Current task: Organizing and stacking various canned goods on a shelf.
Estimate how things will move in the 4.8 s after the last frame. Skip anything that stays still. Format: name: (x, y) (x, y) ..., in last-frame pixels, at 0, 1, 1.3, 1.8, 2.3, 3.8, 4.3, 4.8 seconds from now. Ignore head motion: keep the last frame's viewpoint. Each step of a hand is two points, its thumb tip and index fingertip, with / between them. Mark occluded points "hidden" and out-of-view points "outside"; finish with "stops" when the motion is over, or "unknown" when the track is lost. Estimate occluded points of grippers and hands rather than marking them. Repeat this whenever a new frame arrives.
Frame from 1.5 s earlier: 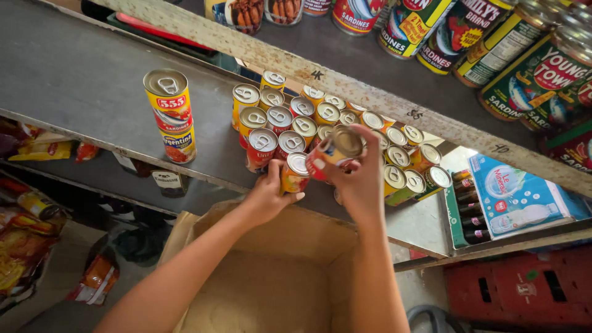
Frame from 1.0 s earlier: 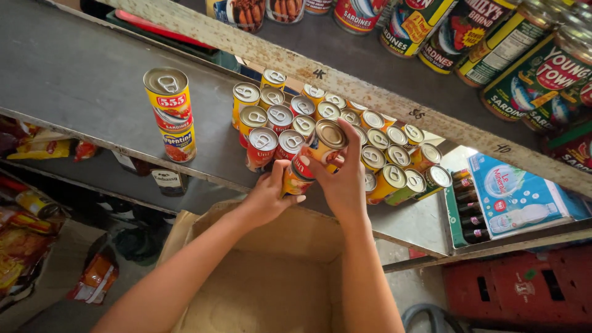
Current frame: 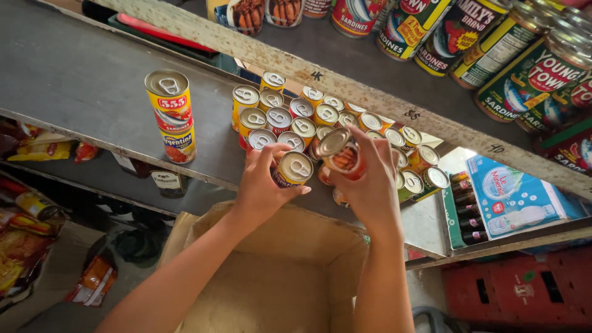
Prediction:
yellow Argentina can: (291, 171) (289, 172) (284, 174) (283, 174) (283, 181) (282, 168) (279, 171) (277, 171)
red Uni-Pak squid can: (340, 153) (315, 183) (313, 182) hidden hidden (317, 181) stops
red Uni-Pak squid can: (260, 144) (260, 144) (262, 150) (265, 138) (305, 150) (312, 125) (297, 145) (298, 141)
left hand: (307, 191)/(287, 148) (293, 183)/(286, 154) (261, 169)/(254, 145) (269, 152)/(232, 128) (300, 169)/(281, 132) (295, 178)/(277, 146) (297, 180)/(277, 146) (290, 175)/(277, 147)
right hand: (328, 173)/(351, 127) (313, 190)/(314, 161) (301, 187)/(307, 152) (285, 182)/(301, 146) (292, 177)/(308, 145) (316, 154)/(339, 127) (290, 159)/(314, 119) (281, 163)/(325, 120)

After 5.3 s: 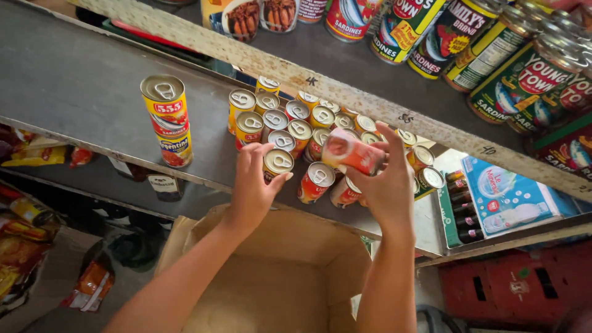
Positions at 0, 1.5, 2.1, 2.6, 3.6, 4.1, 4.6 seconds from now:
yellow Argentina can: (277, 166) (275, 172) (280, 173) (281, 173) (283, 171) (296, 180) (295, 184)
red Uni-Pak squid can: (352, 153) (331, 160) (391, 155) (385, 165) (376, 165) stops
yellow 555 sardines can: (248, 130) (248, 130) (248, 130) (248, 130) (248, 130) (248, 130) (248, 147)
left hand: (289, 174)/(272, 144) (307, 195)/(306, 164) (287, 192)/(265, 160) (288, 190)/(269, 162) (287, 190)/(266, 157) (300, 194)/(289, 158) (262, 159)/(247, 146)
right hand: (343, 171)/(375, 127) (322, 177)/(343, 143) (374, 170)/(403, 136) (368, 173)/(398, 153) (366, 183)/(391, 151) (364, 181)/(390, 147) (301, 193)/(314, 154)

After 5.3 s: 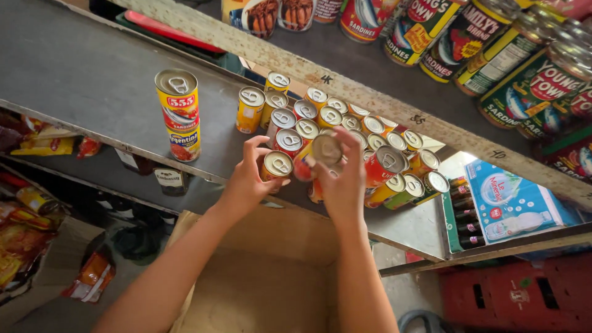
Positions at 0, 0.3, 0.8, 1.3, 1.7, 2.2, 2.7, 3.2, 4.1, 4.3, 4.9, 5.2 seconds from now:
yellow Argentina can: (317, 155) (300, 154) (288, 145) (320, 146) (277, 175) (280, 178) (256, 165) (213, 151) (176, 137) stops
yellow 555 sardines can: (276, 169) (273, 168) (273, 172) (247, 146) (266, 142) (295, 145) (266, 131) (215, 112) (169, 93) stops
left hand: (287, 180)/(265, 139) (291, 185)/(272, 142) (285, 175)/(275, 147) (259, 158)/(243, 143) (280, 162)/(257, 126) (289, 166)/(280, 135) (167, 129)/(139, 110) (183, 121)/(153, 98) (126, 109)/(76, 77) (206, 110)/(208, 93) (296, 133)/(289, 122) (299, 153)/(287, 135)
right hand: (312, 161)/(336, 133) (300, 160)/(324, 125) (284, 157)/(312, 121) (303, 156)/(342, 129) (267, 182)/(287, 151) (283, 175)/(294, 157) (254, 168)/(268, 150) (206, 150)/(220, 130) (180, 149)/(199, 121) (233, 141)/(241, 116) (313, 150)/(316, 127) (307, 150)/(315, 137)

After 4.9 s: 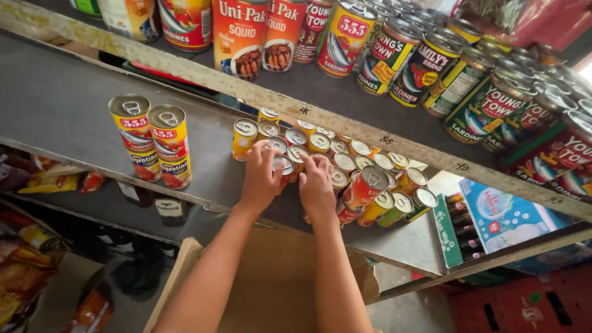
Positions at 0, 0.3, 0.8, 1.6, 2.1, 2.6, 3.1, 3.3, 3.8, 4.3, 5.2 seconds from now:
red Uni-Pak squid can: (281, 172) (280, 171) (262, 181) (271, 196) (272, 200) (229, 184) (207, 181) (199, 179) stops
yellow 555 sardines can: (297, 159) (295, 159) (296, 172) (285, 169) (287, 170) (237, 153) (209, 148) (197, 146) stops
red Uni-Pak squid can: (276, 146) (276, 146) (276, 146) (276, 146) (276, 146) (276, 146) (276, 146) (276, 149) (279, 163) (280, 185) (281, 195)
yellow-orange pull-tab can: (244, 140) (244, 140) (244, 140) (244, 140) (244, 140) (244, 140) (244, 140) (245, 140) (246, 141) (262, 167) (262, 175)
left hand: (284, 161)/(277, 151) (289, 179)/(277, 163) (266, 186)/(263, 159) (283, 201)/(285, 178) (271, 203)/(276, 185) (148, 101)/(145, 93) (201, 109)/(198, 96) (243, 132)/(246, 119) (247, 154)/(244, 136) (267, 173)/(259, 143) (261, 180)/(267, 150)
right hand: (302, 176)/(303, 154) (296, 176)/(302, 163) (292, 176)/(304, 164) (280, 173)/(302, 143) (276, 201)/(286, 174) (230, 185)/(237, 165) (207, 188)/(198, 163) (271, 172)/(265, 147) (269, 179)/(283, 168) (271, 186)/(287, 166) (275, 209)/(282, 176)

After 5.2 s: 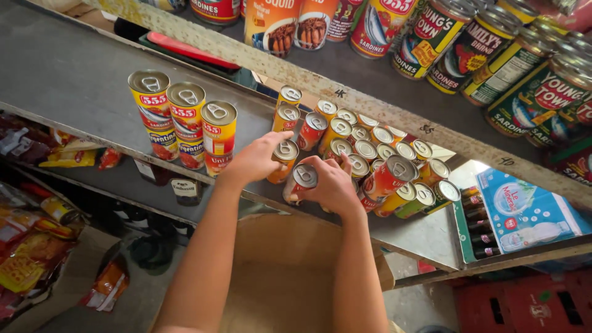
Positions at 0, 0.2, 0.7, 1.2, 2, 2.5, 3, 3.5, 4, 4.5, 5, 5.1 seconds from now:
red Uni-Pak squid can: (300, 183) (302, 181) (327, 151) (312, 148) (307, 142) (308, 141) (308, 143) (301, 141) (337, 152) (320, 152) (307, 140) (308, 142)
yellow-orange pull-tab can: (282, 161) (284, 161) (293, 175) (289, 178) (289, 179) (289, 178) (290, 178) (292, 176) (293, 171) (290, 176) stops
left hand: (281, 166)/(290, 135) (289, 167)/(287, 137) (304, 181)/(308, 153) (306, 181)/(297, 151) (301, 175)/(293, 151) (297, 176)/(296, 150) (296, 174)/(293, 153) (296, 176)/(296, 150) (296, 174)/(294, 156) (303, 181)/(300, 154) (296, 180)/(299, 153) (296, 177)/(298, 154)
right hand: (294, 197)/(304, 164) (296, 191)/(307, 158) (325, 155)/(345, 132) (303, 167)/(315, 149) (298, 169)/(308, 155) (296, 170)/(313, 155) (295, 173)/(313, 156) (302, 166)/(319, 147) (355, 152)/(365, 138) (315, 160)/(328, 139) (297, 164)/(310, 148) (293, 169)/(312, 149)

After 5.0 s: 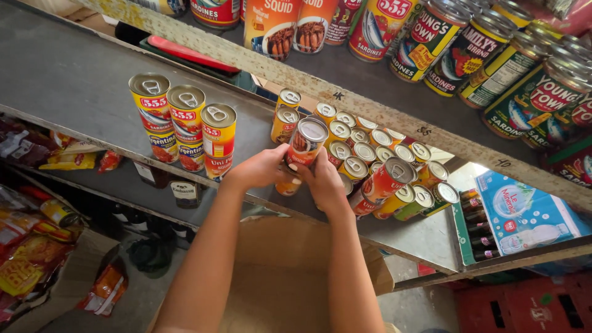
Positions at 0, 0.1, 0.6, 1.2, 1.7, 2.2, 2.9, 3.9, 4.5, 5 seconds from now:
red Uni-Pak squid can: (306, 142) (307, 144) (309, 147) (302, 145) (309, 140) (328, 149) (302, 177) stops
yellow-orange pull-tab can: (289, 180) (289, 181) (290, 182) (290, 181) (293, 178) (282, 157) (279, 155) (285, 164) stops
green-label can: (339, 153) (339, 153) (339, 153) (339, 153) hidden hidden hidden (345, 150) (319, 154) (314, 147)
left hand: (295, 182)/(298, 156) (295, 180)/(298, 156) (292, 180)/(296, 159) (292, 181)/(299, 156) (304, 179)/(302, 148) (292, 152)/(282, 129) (290, 157)/(280, 130) (295, 168)/(292, 142) (297, 166)/(296, 141) (296, 164)/(288, 137)
right hand: (296, 166)/(309, 151) (292, 171)/(311, 152) (292, 176)/(310, 149) (297, 170)/(306, 154) (309, 164)/(326, 147) (331, 153)/(350, 135) (323, 151)/(332, 139) (347, 155)/(374, 139) (315, 161)/(347, 130) (307, 166)/(330, 137)

